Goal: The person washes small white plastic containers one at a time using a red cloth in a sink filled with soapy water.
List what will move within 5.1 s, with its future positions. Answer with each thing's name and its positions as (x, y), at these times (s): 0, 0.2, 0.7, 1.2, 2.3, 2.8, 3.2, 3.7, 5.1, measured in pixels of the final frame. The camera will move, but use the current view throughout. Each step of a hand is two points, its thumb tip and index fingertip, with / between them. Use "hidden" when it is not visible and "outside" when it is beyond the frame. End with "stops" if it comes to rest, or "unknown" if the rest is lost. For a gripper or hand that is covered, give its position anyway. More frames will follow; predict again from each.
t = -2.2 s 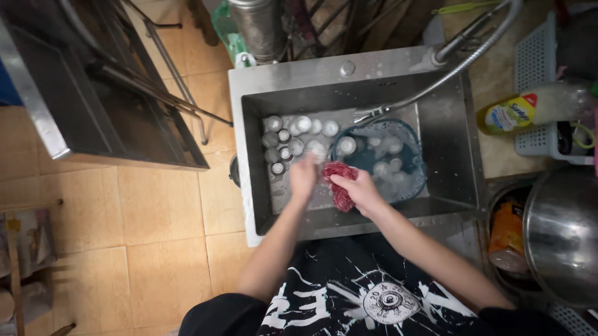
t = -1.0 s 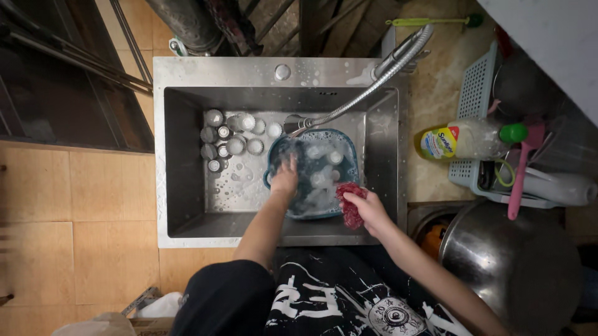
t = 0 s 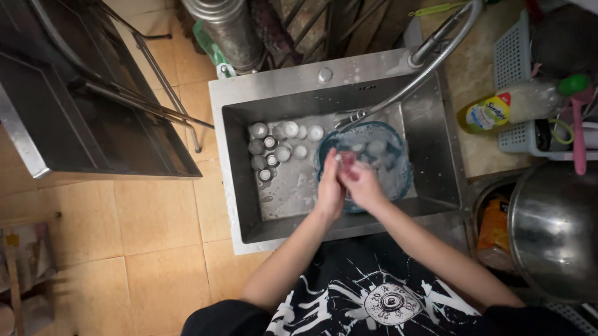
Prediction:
red mesh cloth: (348, 166) (333, 174) (331, 194) (332, 187) (413, 171) (409, 174) (398, 162) (342, 162) (323, 168)
small white fluted cup: (337, 159) (331, 163) (314, 174) (321, 177) hidden hidden hidden hidden hidden
small white fluted cup: hidden hidden hidden hidden hidden hidden (363, 159) hidden (316, 177)
left hand: (332, 162)/(337, 152) (319, 160)/(335, 159) (303, 166)/(311, 165) (314, 176)/(310, 185) (341, 178)/(339, 175) (335, 175)/(331, 175) (357, 162)/(358, 163) (329, 157)/(339, 158) (316, 175)/(318, 186)
right hand: (342, 174)/(341, 166) (328, 178)/(327, 173) (333, 167)/(326, 168) (320, 173)/(319, 169) (419, 146)/(416, 148) (414, 150)/(408, 153) (405, 147)/(399, 142) (338, 157)/(336, 157) (317, 173)/(319, 161)

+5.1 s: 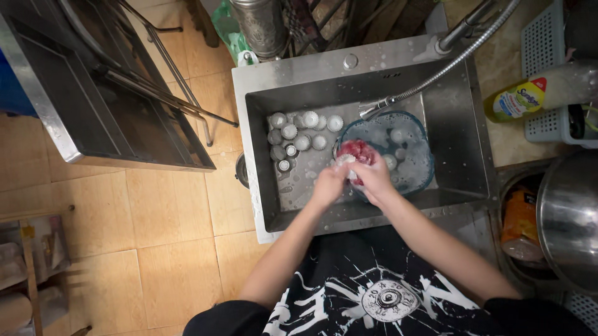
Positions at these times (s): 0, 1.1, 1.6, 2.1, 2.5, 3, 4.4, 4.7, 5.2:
red mesh cloth: (356, 157) (446, 154) (430, 154) (393, 147) (368, 166) (358, 163) (456, 163) (450, 158) (432, 153)
left hand: (346, 164)/(347, 176) (366, 171)/(364, 169) (386, 157)/(383, 147) (374, 134)/(385, 131) (356, 144)/(359, 143) (342, 151)/(342, 138) (365, 162)/(363, 157) (375, 159)/(382, 146) (385, 144)/(389, 129)
right hand: (350, 162)/(351, 150) (442, 147)/(441, 144) (429, 146)/(426, 143) (387, 146)/(382, 144) (363, 168)/(362, 160) (354, 156)/(353, 147) (463, 153)/(454, 154) (458, 146)/(450, 146) (440, 142)/(430, 139)

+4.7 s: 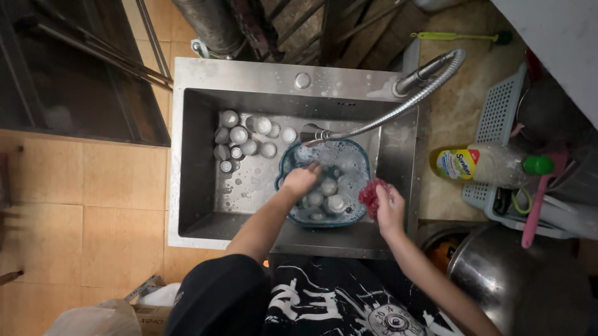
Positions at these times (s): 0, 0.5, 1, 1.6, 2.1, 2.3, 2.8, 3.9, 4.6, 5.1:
red mesh cloth: (371, 196) (351, 190) (297, 179) (267, 191) (293, 180) (283, 185) (349, 188) (348, 180) (312, 186) (286, 178)
small white fluted cup: hidden (325, 166) (288, 179) (281, 182) (275, 184) (273, 182) hidden hidden hidden hidden
small white fluted cup: hidden hidden hidden hidden hidden hidden hidden (312, 161) (300, 182) (281, 176)
left hand: (310, 179)/(320, 168) (310, 171)/(315, 158) (282, 172)/(290, 173) (257, 169)/(270, 171) (266, 182)/(267, 183) (280, 187)/(276, 201) (270, 145)/(282, 149) (324, 163)/(315, 152) (296, 166)/(301, 164) (286, 173)/(286, 187)
right hand: (380, 187)/(374, 184) (360, 181)/(353, 175) (297, 177)/(305, 172) (258, 192)/(262, 191) (280, 180)/(287, 171) (275, 183)/(274, 173) (344, 184)/(343, 178) (350, 171)/(346, 164) (320, 168)/(314, 170) (279, 175)/(280, 170)

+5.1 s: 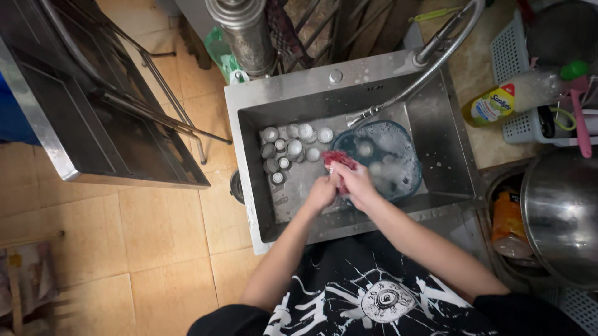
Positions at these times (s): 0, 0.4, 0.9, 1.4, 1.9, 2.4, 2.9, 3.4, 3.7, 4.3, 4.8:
red mesh cloth: (339, 167) (351, 169) (408, 173) (422, 168) (404, 163) (364, 149) (368, 156) (339, 153) (370, 168) (407, 153) (404, 153)
small white fluted cup: (331, 170) (292, 149) hidden hidden hidden hidden hidden hidden hidden hidden hidden
small white fluted cup: hidden hidden hidden hidden (344, 158) (348, 156) (354, 155) (325, 157) hidden hidden hidden
left hand: (333, 168)/(335, 183) (287, 154)/(306, 164) (351, 151)/(343, 151) (345, 160)/(343, 159) (349, 159)/(346, 157) (348, 145)/(361, 139) (346, 148)/(353, 140) (333, 166)/(333, 178) (289, 162)/(309, 165) (353, 190)/(344, 181) (353, 189)/(342, 175)
right hand: (333, 165)/(331, 162) (348, 165)/(345, 167) (411, 164)/(412, 153) (420, 160)/(414, 152) (408, 142)/(399, 142) (366, 161)/(365, 150) (366, 151)/(364, 145) (331, 160)/(332, 155) (366, 161)/(366, 162) (395, 155)/(407, 137) (397, 157)/(400, 145)

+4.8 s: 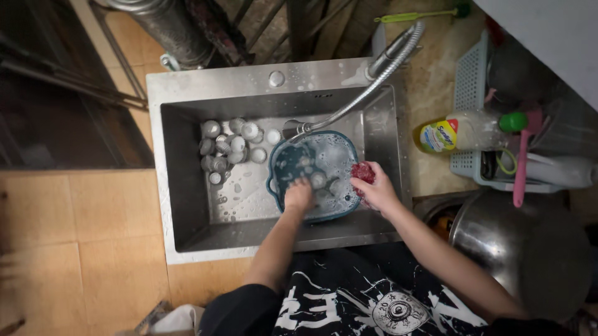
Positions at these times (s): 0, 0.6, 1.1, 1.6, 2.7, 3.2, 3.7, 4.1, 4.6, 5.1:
red mesh cloth: (362, 175) (340, 186) (307, 186) (312, 174) (329, 184) (378, 186) (364, 183) (330, 178) (309, 180) (286, 175)
small white fluted cup: hidden (318, 186) (303, 184) (284, 182) (249, 125) hidden hidden hidden hidden hidden
small white fluted cup: hidden hidden hidden hidden hidden hidden hidden (323, 176) (302, 182) (279, 189)
left hand: (311, 199)/(302, 183) (308, 183)/(320, 175) (290, 179)/(299, 176) (277, 175)/(282, 163) (262, 155)/(268, 161) (314, 188)/(313, 184) (327, 192)/(313, 183) (319, 166)/(325, 161) (297, 170)/(303, 167) (278, 185)/(279, 177)
right hand: (353, 180)/(360, 166) (338, 175)/(334, 172) (299, 192)/(303, 182) (302, 171)/(299, 164) (326, 178)/(322, 174) (396, 173)/(378, 174) (377, 168)/(361, 173) (337, 169)/(331, 165) (290, 181)/(296, 176) (287, 177)/(290, 169)

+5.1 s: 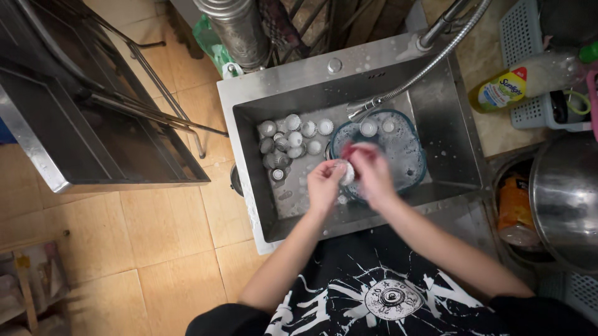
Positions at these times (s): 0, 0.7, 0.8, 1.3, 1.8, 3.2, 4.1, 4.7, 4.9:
red mesh cloth: (355, 154) (376, 160) (394, 158) (417, 159) (411, 161) (395, 176) (362, 146) (425, 150) (431, 159)
small white fluted cup: (344, 173) (300, 142) hidden hidden hidden hidden hidden hidden hidden
small white fluted cup: hidden hidden hidden hidden hidden (349, 157) (349, 157) (349, 157) (353, 143)
left hand: (343, 169)/(341, 162) (296, 144)/(313, 151) (315, 146)/(323, 151) (373, 190)/(363, 175) (364, 188)/(364, 182) (383, 157)/(391, 154) (377, 161)/(379, 171) (335, 146)/(339, 149) (361, 158)/(351, 142)
right hand: (357, 155)/(358, 148) (372, 161)/(368, 153) (390, 158)/(385, 149) (412, 158)/(406, 152) (408, 160)/(401, 157) (385, 163)/(376, 170) (371, 139)/(363, 140) (417, 150)/(428, 137) (425, 162)/(442, 141)

